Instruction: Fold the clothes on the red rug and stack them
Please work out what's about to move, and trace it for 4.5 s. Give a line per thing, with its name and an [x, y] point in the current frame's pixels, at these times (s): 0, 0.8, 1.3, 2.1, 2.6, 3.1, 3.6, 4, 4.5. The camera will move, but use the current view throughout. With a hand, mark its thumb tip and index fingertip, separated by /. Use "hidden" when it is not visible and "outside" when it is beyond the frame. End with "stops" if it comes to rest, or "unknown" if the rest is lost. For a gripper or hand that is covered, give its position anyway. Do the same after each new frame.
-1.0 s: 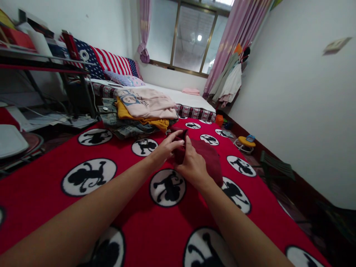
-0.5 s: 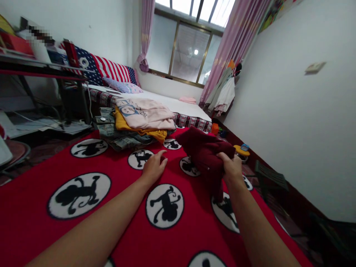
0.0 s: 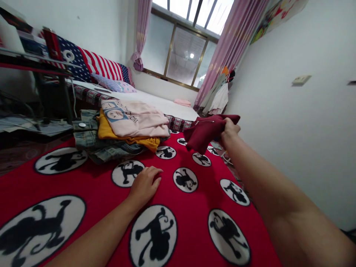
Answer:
maroon garment: [207, 131] [207, 154] stops
pink printed sweatshirt: [135, 119] [135, 119] [135, 119] [141, 121] [153, 196] [145, 200] [145, 199] [165, 184] [172, 179]
left hand: [159, 177]/[164, 174] [159, 177]/[164, 179] [160, 181]/[163, 181] [132, 130]/[125, 128] [187, 210]/[183, 204] [146, 177]/[143, 161] [146, 175]/[142, 175] [127, 157]/[128, 149] [139, 180]/[137, 162]
right hand: [224, 119]/[227, 119] [186, 170]/[191, 164] [184, 181]/[180, 179] [182, 181]/[178, 181] [200, 174]/[191, 173] [194, 174]/[185, 178] [168, 176]/[172, 171] [223, 155]/[220, 158] [208, 162]/[214, 151]

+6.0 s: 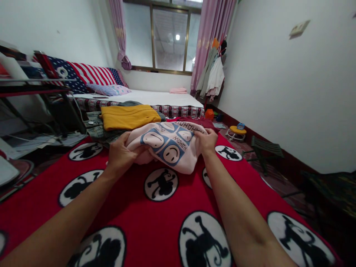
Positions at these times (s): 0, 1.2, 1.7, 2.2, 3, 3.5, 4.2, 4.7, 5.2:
pink printed sweatshirt: [166, 145] [163, 141] [168, 145] [189, 141] [182, 155] [176, 151] [183, 150] [183, 149] [173, 180]
left hand: [149, 144]/[140, 137] [132, 165]/[141, 148] [129, 167]/[136, 161] [122, 114]/[117, 103] [142, 159]/[124, 145] [140, 155]/[138, 151] [161, 142]/[159, 131] [166, 178]/[176, 164] [131, 145]/[137, 160]
right hand: [195, 129]/[200, 130] [196, 148]/[200, 136] [219, 118]/[216, 112] [212, 112]/[221, 100] [193, 148]/[202, 140] [188, 138]/[192, 141] [207, 127]/[211, 122] [199, 134]/[199, 138] [200, 124]/[200, 125]

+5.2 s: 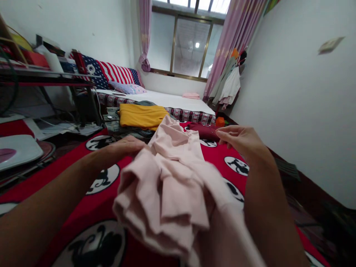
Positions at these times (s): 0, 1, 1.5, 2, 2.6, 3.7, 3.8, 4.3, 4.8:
pink printed sweatshirt: [181, 185] [178, 184] [175, 184] [165, 179] [165, 179] [172, 190] [174, 186] [174, 185] [177, 180]
left hand: [147, 144]/[149, 159] [169, 157]/[164, 146] [159, 155]/[163, 153] [101, 124]/[101, 123] [140, 189]/[153, 189] [122, 187]/[128, 192] [157, 162]/[162, 162] [169, 143]/[165, 132] [177, 129]/[178, 124]

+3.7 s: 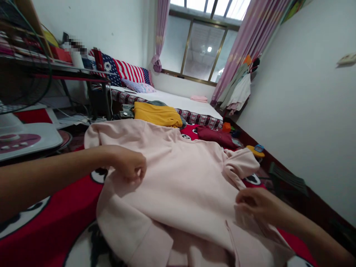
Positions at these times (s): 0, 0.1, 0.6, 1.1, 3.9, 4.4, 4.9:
pink printed sweatshirt: [181, 189] [183, 185] [180, 185] [183, 180] [189, 200] [196, 199] [197, 193]
left hand: [136, 180]/[141, 186] [167, 160]/[172, 161] [178, 144]/[175, 132] [186, 130]/[188, 126] [149, 193]/[138, 186] [190, 207]/[181, 206] [197, 170]/[199, 157]
right hand: [236, 204]/[242, 203] [214, 168]/[215, 162] [210, 151]/[212, 150] unknown

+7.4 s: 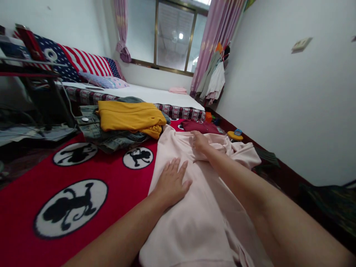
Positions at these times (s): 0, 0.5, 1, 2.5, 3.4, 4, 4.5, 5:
pink printed sweatshirt: [197, 194] [196, 190] [200, 207] [201, 197] [200, 197] [204, 203] [205, 206] [207, 183]
left hand: [190, 180]/[187, 163] [191, 180]/[187, 162] [190, 180]/[186, 164] [181, 161]/[175, 149] [180, 166]/[174, 153] [191, 184]/[194, 182] [183, 210]/[198, 203] [185, 163]/[184, 162]
right hand: [193, 139]/[190, 132] [181, 132]/[179, 130] [161, 155]/[160, 146] [238, 113]/[224, 120] [200, 155]/[204, 155] [184, 157]/[182, 159] [188, 168]/[189, 168] [162, 187]/[158, 172]

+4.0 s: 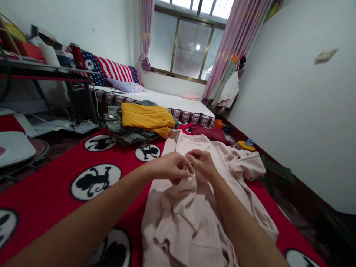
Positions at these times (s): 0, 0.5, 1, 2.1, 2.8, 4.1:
pink printed sweatshirt: [200, 197] [200, 197] [206, 180] [206, 180] [205, 202] [198, 191]
left hand: [190, 176]/[193, 176] [181, 197]/[194, 194] [187, 158]/[186, 159] [179, 126]/[176, 120] [175, 161]/[176, 155] [184, 178]/[187, 164]
right hand: [188, 155]/[185, 157] [189, 163]/[190, 163] [165, 179]/[163, 166] [164, 180]/[162, 167] [166, 188]/[172, 184] [204, 157]/[202, 154]

